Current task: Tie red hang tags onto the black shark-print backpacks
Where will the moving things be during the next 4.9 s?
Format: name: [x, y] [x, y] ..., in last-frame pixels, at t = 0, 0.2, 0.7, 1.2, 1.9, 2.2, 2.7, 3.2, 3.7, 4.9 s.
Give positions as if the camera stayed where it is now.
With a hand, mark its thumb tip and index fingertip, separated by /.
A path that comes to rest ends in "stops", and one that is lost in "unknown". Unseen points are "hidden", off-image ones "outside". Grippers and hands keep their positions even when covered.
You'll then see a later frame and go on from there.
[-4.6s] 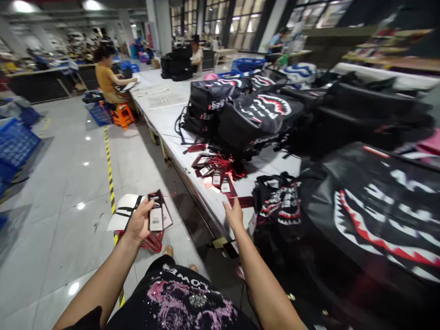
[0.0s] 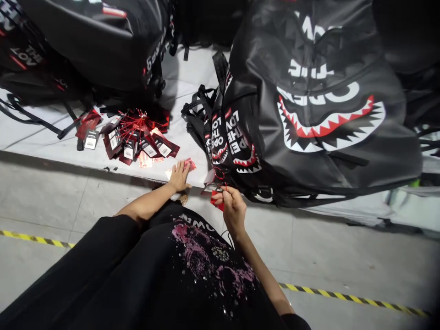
red hang tag with string: [218, 201] [223, 217] [207, 220] [187, 220] [174, 275] outside outside [186, 273] [205, 196] [221, 213]
glossy dark red tag card: [181, 170] [174, 180] [184, 191] [180, 198] [178, 246] hidden hidden hidden hidden [199, 208]
left hand: [189, 186]/[188, 165] [180, 184]/[183, 174] [189, 190]/[192, 184] [176, 202]/[183, 189] [169, 272]/[183, 263] [206, 329]/[204, 315] outside [193, 272]/[195, 268] [195, 196]/[204, 198] [250, 219]/[265, 195]
right hand: [224, 192]/[221, 189] [230, 197]/[225, 194] [216, 202]/[209, 198] [190, 201]/[189, 198] [180, 262]/[182, 253] [205, 318]/[205, 306] [208, 329]/[203, 315] [194, 262]/[189, 260] [214, 204]/[218, 199] [292, 212]/[284, 211]

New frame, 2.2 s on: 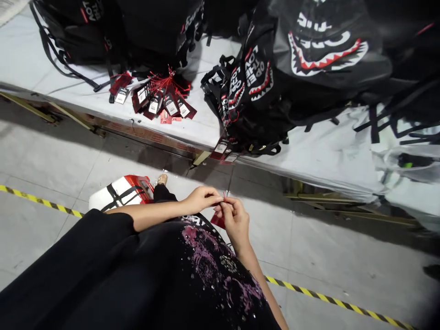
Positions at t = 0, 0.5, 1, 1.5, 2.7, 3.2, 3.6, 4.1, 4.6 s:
red hang tag with string: [219, 216] [223, 220] [212, 152] [231, 102] [244, 109] [258, 97] [271, 92] hidden hidden
left hand: [225, 198]/[220, 203] [227, 206]/[221, 206] [221, 141]/[222, 143] [222, 106]/[229, 110] [270, 94]/[280, 86] [273, 76]/[266, 76] [274, 93]/[268, 100] [273, 103]/[276, 107] [269, 105]/[268, 109]
right hand: [221, 204]/[220, 201] [223, 210]/[218, 207] [219, 147]/[213, 153] [240, 98]/[242, 100] [299, 111]/[292, 116] [301, 99]/[292, 110] [290, 99]/[287, 113] [279, 99]/[280, 107] [272, 100]/[275, 105]

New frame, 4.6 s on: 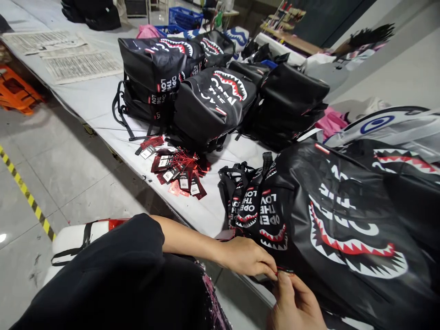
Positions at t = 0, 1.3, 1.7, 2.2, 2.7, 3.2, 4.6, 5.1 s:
left hand: [276, 275]/[274, 275] [269, 273]/[267, 270] [269, 273]/[267, 267] [268, 271]/[266, 267] [267, 271]/[267, 269] [269, 273]/[270, 274] unknown
right hand: [280, 273]/[284, 273] [272, 269]/[276, 271] [272, 269]/[275, 270] [272, 270]/[276, 271] [272, 272]/[275, 272] [279, 276]/[279, 277] unknown

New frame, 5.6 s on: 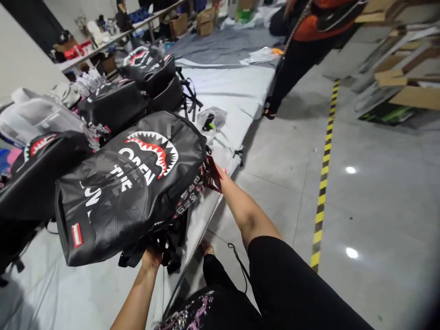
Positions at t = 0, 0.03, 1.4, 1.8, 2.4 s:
stack of black shark-print backpacks: [134, 188] [134, 185] [176, 154] [176, 154] hidden
left hand: [147, 231]/[151, 228] [150, 227]/[154, 224] [130, 300]/[138, 300] outside [64, 286]/[56, 283]

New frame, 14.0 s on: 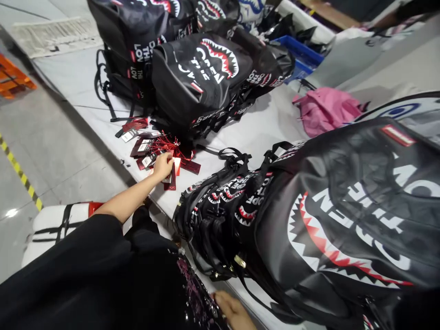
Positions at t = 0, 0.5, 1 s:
red hang tag with barcode: [169, 176] [175, 156] [179, 159]
left hand: [173, 161]/[174, 157] [178, 147]/[178, 147] [181, 148]/[180, 148]
right hand: [217, 291]/[212, 303] [181, 153]/[180, 150] [187, 159]/[188, 160]

